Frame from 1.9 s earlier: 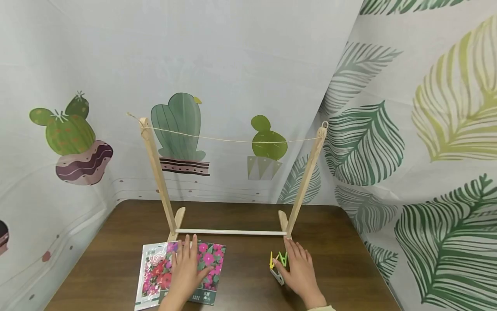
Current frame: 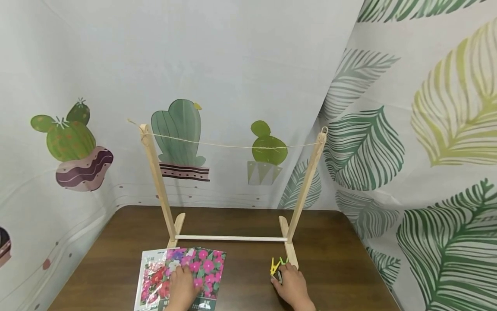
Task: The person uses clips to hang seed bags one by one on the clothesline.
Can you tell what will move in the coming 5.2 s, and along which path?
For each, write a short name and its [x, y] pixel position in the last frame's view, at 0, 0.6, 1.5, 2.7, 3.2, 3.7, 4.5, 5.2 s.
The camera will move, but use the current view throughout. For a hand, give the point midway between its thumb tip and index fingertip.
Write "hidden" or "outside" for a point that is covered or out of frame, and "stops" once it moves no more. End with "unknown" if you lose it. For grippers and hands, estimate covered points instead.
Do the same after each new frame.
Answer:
pink flower seed packet: [207, 280] [207, 280] [204, 278] [197, 274] [197, 268] [196, 262] [192, 247] [185, 237]
left hand: [194, 280] [194, 284] [191, 272] [186, 264] [185, 256] [183, 249] [177, 237] [169, 228]
right hand: [276, 278] [276, 277] [278, 279] [281, 267] [281, 260] [278, 256] [272, 241] [264, 228]

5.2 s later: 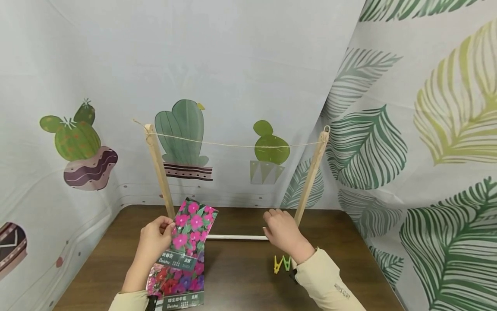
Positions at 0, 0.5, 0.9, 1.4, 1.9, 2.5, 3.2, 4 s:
pink flower seed packet: [189, 235] [187, 227] [184, 219] [183, 212] [180, 204] [179, 192] [178, 181] [179, 175]
gray clothes clip: hidden hidden hidden [241, 200] [234, 186] [223, 168] [211, 139] [192, 127]
left hand: [173, 226] [171, 219] [166, 213] [163, 206] [159, 199] [159, 187] [157, 177] [158, 171]
right hand: [267, 226] [259, 217] [251, 212] [242, 196] [234, 183] [222, 164] [208, 138] [190, 125]

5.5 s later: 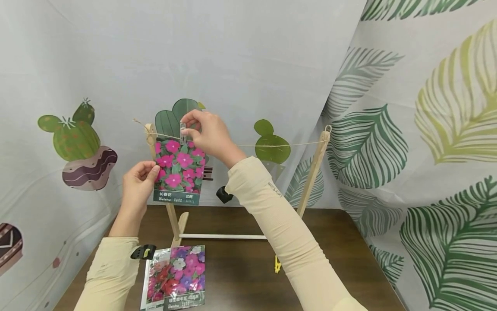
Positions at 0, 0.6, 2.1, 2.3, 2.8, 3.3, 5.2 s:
left hand: [159, 166] [161, 164] [157, 168] [157, 169] [161, 177] [168, 194] [180, 266]
right hand: [182, 128] [180, 130] [183, 133] [186, 134] [211, 149] [230, 171] [278, 250]

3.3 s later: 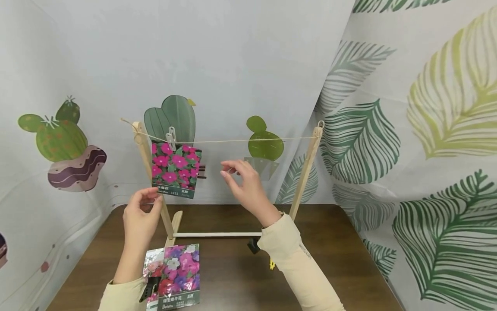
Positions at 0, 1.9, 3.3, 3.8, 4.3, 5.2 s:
multicolored petunia seed packet: [180, 276] [180, 276] [183, 275] [182, 275] [181, 274] [189, 256]
yellow clothes clip: [272, 263] [272, 263] hidden hidden hidden [265, 233]
left hand: [158, 194] [173, 266] [168, 273] [168, 273] [167, 267] [177, 245]
right hand: [222, 169] [272, 247] [270, 257] [271, 255] [273, 252] [264, 236]

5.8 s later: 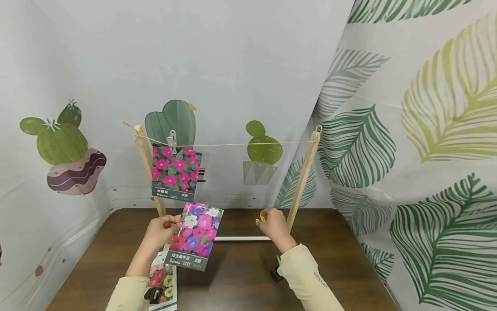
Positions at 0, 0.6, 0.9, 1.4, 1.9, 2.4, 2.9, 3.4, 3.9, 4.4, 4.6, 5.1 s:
multicolored petunia seed packet: [195, 237] [203, 231] [206, 229] [209, 220] [211, 203] [216, 192] [219, 184] [222, 180] [222, 179] [222, 178] stops
yellow clothes clip: [262, 219] [261, 207] [261, 203] [257, 194] [258, 179] [257, 166] [252, 151] [245, 140] [235, 136] [231, 138] stops
left hand: [180, 226] [189, 220] [192, 217] [194, 208] [194, 194] [198, 183] [201, 175] [203, 173] [203, 171] stops
right hand: [260, 219] [259, 208] [259, 203] [256, 195] [256, 180] [256, 167] [251, 151] [244, 140] [236, 134] [232, 134] stops

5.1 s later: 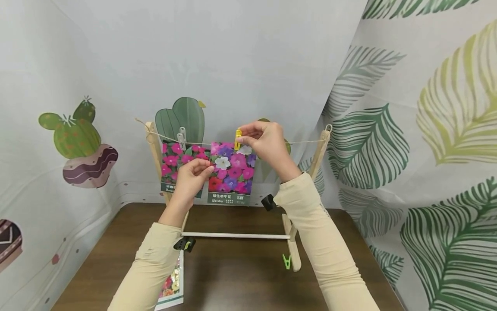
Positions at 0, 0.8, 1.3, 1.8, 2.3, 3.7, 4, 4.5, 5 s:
left hand: [213, 167] [212, 168] [213, 166] [213, 165] [211, 164] [191, 177] [183, 186] [169, 198] [161, 213]
right hand: [238, 136] [236, 136] [236, 137] [237, 136] [237, 136] [267, 161] [276, 176] [287, 195] [290, 212]

